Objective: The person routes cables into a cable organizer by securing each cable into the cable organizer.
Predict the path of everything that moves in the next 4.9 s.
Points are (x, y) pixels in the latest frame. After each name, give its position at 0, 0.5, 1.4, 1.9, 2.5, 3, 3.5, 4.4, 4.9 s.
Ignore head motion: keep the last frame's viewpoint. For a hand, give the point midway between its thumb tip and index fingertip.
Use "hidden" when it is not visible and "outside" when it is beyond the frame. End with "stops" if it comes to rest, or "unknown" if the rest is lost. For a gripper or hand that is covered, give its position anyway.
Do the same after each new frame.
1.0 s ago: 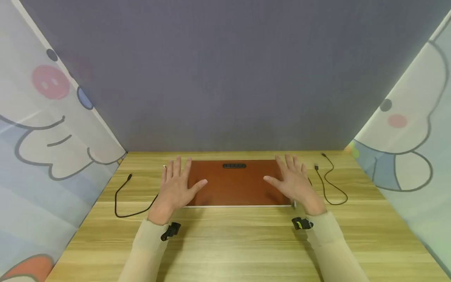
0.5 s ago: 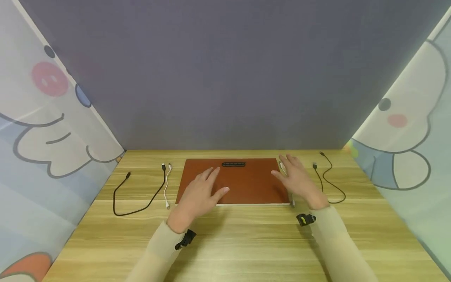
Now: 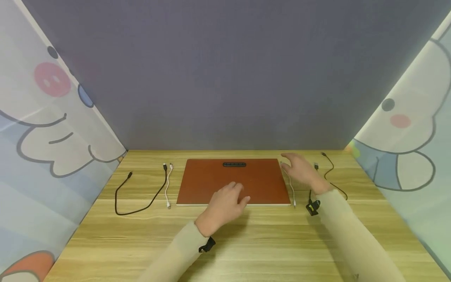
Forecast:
short white USB cable: (290, 183) (290, 183) (290, 179) (299, 179) (294, 182) (289, 182) (278, 180) (259, 174) (247, 173)
left hand: (247, 199) (272, 210) (296, 211) (297, 215) (296, 215) (288, 212) (273, 204) (249, 198) (243, 199)
right hand: (283, 159) (283, 158) (284, 164) (290, 167) (290, 168) (290, 165) (284, 162) (268, 156) (255, 153)

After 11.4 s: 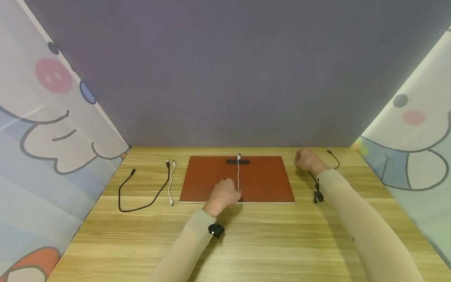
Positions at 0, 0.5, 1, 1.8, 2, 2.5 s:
short black USB cable: (314, 178) (311, 180) (304, 181) (276, 178) (270, 176) (260, 169)
left hand: (237, 201) (236, 197) (243, 195) (264, 195) (266, 195) (262, 198)
right hand: (299, 164) (295, 161) (286, 159) (261, 160) (257, 159) (253, 143)

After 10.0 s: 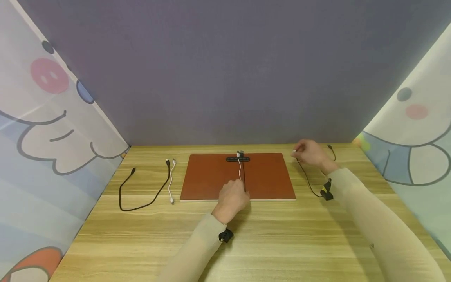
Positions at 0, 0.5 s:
long black USB cable: (319, 196) (308, 197)
right hand: (296, 154) (282, 152)

